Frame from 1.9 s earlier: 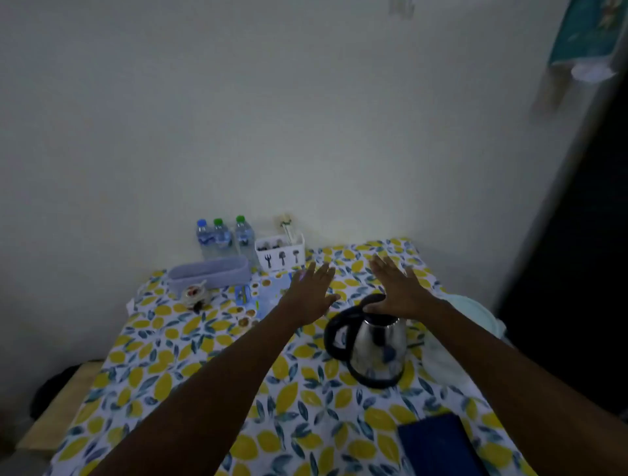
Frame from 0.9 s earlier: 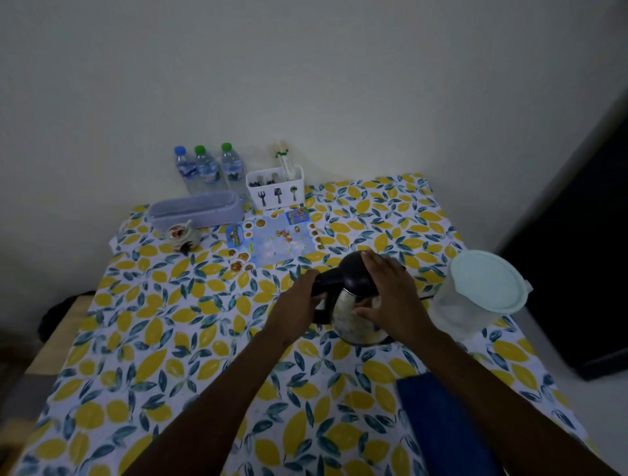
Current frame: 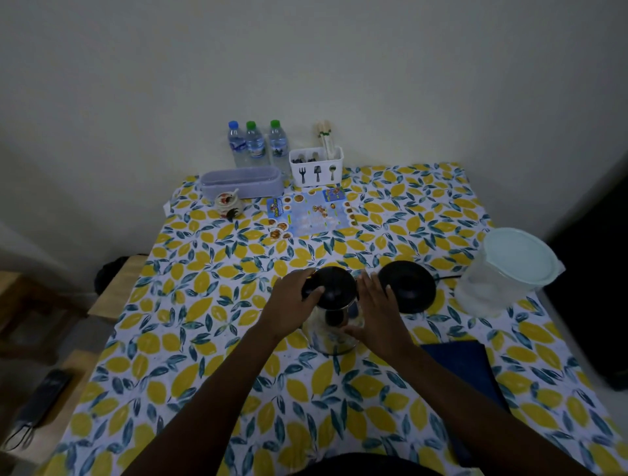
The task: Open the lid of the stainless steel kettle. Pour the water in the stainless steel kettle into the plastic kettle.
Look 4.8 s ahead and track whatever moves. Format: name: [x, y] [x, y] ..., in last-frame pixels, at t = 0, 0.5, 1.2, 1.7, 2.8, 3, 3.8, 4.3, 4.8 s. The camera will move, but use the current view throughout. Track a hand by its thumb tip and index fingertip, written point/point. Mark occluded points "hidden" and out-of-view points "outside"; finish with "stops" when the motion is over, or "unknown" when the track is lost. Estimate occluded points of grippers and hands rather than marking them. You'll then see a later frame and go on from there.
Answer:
clear plastic pitcher with pale green lid: [504, 272] [504, 272] [504, 272] [504, 272] [509, 270] [509, 269] [470, 279] [415, 277] [399, 267]
left hand: [326, 288]/[317, 272] [333, 273]/[327, 273] [258, 270]/[259, 256] [390, 300]/[392, 274] [547, 288]/[526, 242] [547, 288]/[529, 241] [522, 300]/[500, 252] [439, 308]/[428, 248] [415, 294]/[389, 237]
right hand: [337, 327]/[360, 281] [338, 324]/[358, 283] [338, 327]/[360, 282] [409, 334]/[442, 297] [546, 250]/[531, 270] [540, 251]/[545, 272] [504, 253]/[513, 271] [438, 235]/[447, 255] [401, 223]/[433, 237]

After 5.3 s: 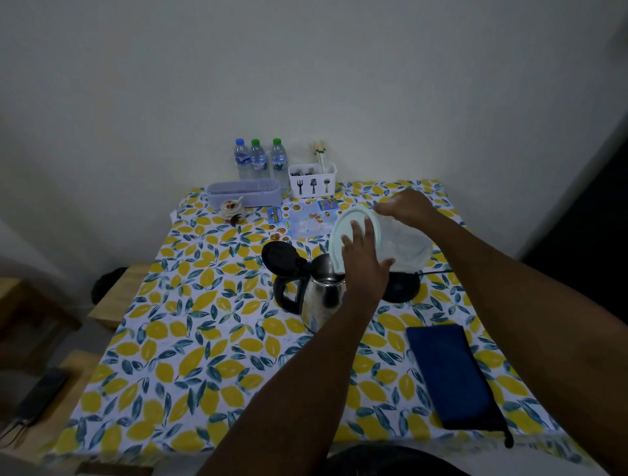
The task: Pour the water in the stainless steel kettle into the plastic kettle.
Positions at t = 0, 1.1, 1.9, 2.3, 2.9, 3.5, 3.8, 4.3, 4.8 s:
clear plastic pitcher with pale green lid: [384, 241] [381, 238] [380, 240] [387, 249] [448, 260] [474, 258] [476, 261] stops
left hand: [393, 261]/[364, 222] [390, 254]/[356, 220] [387, 259]/[356, 221] [397, 269]/[386, 224] [463, 279]/[476, 241] [488, 284]/[495, 250] [490, 286]/[493, 253] [469, 287]/[474, 265] [367, 287]/[368, 265]
right hand: [373, 208]/[396, 216] [365, 206]/[387, 212] [366, 207]/[388, 217] [393, 214]/[403, 228] [479, 239]/[485, 251] [506, 245]/[503, 252] [509, 248]/[508, 264] [504, 275]/[515, 259] [374, 309]/[399, 270]

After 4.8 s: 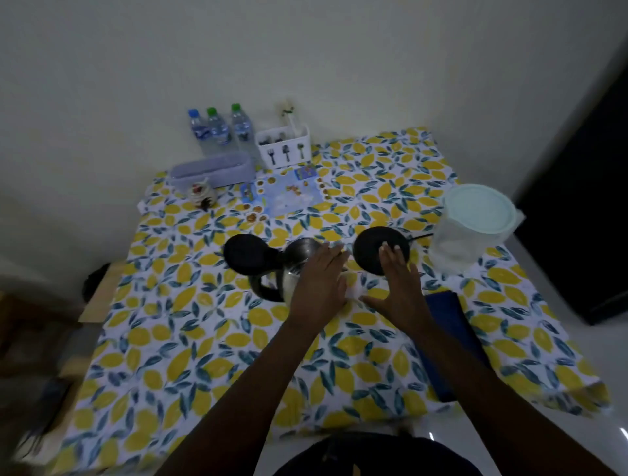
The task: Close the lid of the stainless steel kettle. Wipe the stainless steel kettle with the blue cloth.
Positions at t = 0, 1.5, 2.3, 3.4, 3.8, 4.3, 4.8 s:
stainless steel kettle with black lid and handle: [293, 273] [293, 273] [293, 273] [301, 287] [304, 287] [312, 280] [310, 279]
blue cloth: [451, 339] [451, 339] [442, 334] [304, 262] [307, 261] [331, 245] [335, 273]
left hand: [346, 274]/[345, 249] [343, 274]/[348, 253] [395, 330]/[393, 308] [276, 264]/[269, 255] [277, 268]/[268, 255] [308, 264]/[290, 237] [309, 264]/[293, 238]
right hand: [357, 295]/[382, 248] [355, 301]/[368, 260] [431, 349]/[431, 329] [287, 254]/[294, 237] [285, 237]/[293, 238] [309, 232]/[316, 233] [338, 253]/[326, 257]

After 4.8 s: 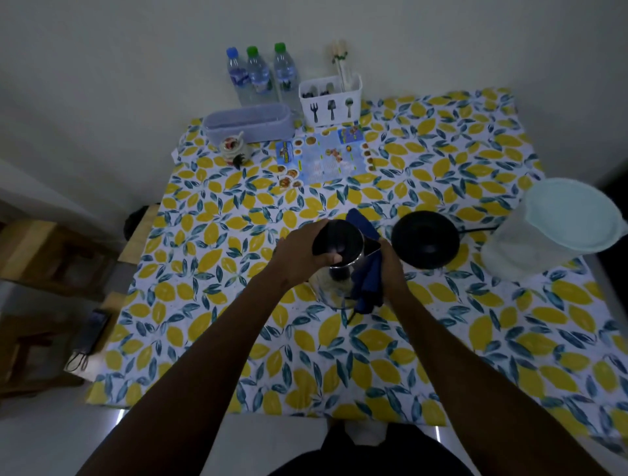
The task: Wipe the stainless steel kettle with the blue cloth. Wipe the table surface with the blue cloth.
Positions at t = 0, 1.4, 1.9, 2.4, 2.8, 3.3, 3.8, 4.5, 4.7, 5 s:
stainless steel kettle with black lid and handle: [339, 265] [333, 227] [332, 222] stops
blue cloth: [369, 265] [382, 273] [378, 287] [327, 309] [322, 302] [339, 298] [387, 285] [470, 341] [475, 342] [482, 343]
left hand: [341, 256]/[326, 220] [297, 224]/[292, 219] [288, 264]/[275, 240] [273, 325]/[272, 302] [284, 334]/[273, 305] [285, 336]/[273, 307] [327, 348]/[313, 312] [378, 352]/[368, 315] [399, 358]/[392, 320] [406, 357]/[398, 320]
right hand: [375, 241]/[361, 244] [379, 285]/[390, 257] [356, 293]/[364, 272] [321, 327]/[314, 308] [311, 311]/[309, 288] [330, 314]/[326, 290] [375, 287]/[376, 265] [448, 346]/[455, 322] [442, 350]/[458, 322] [446, 349]/[452, 326]

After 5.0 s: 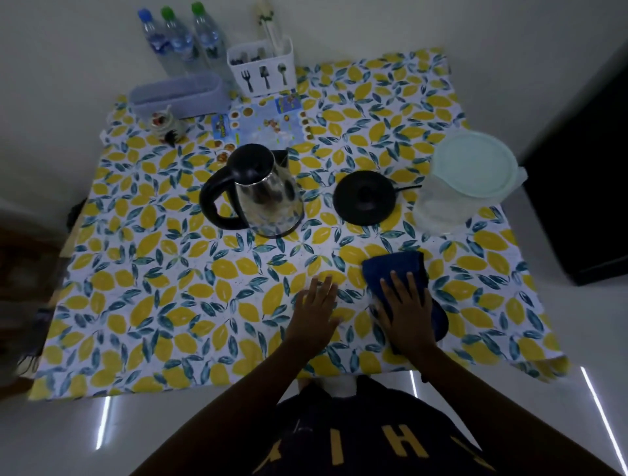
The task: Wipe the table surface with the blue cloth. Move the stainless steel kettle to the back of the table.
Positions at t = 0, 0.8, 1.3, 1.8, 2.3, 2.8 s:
stainless steel kettle with black lid and handle: [264, 192] [256, 196] [255, 195] [333, 165] [359, 170] [353, 182]
blue cloth: [402, 292] [392, 310] stops
left hand: [341, 315]/[333, 282] [218, 203]/[206, 176] [221, 195]/[218, 177] [297, 157]/[301, 144] [330, 161]/[328, 147] [305, 133]/[289, 100]
right hand: [378, 303]/[385, 282] [259, 204]/[255, 154] [260, 204]/[255, 152] [335, 178]/[346, 120] [362, 181]/[376, 128] [341, 143]/[356, 98]

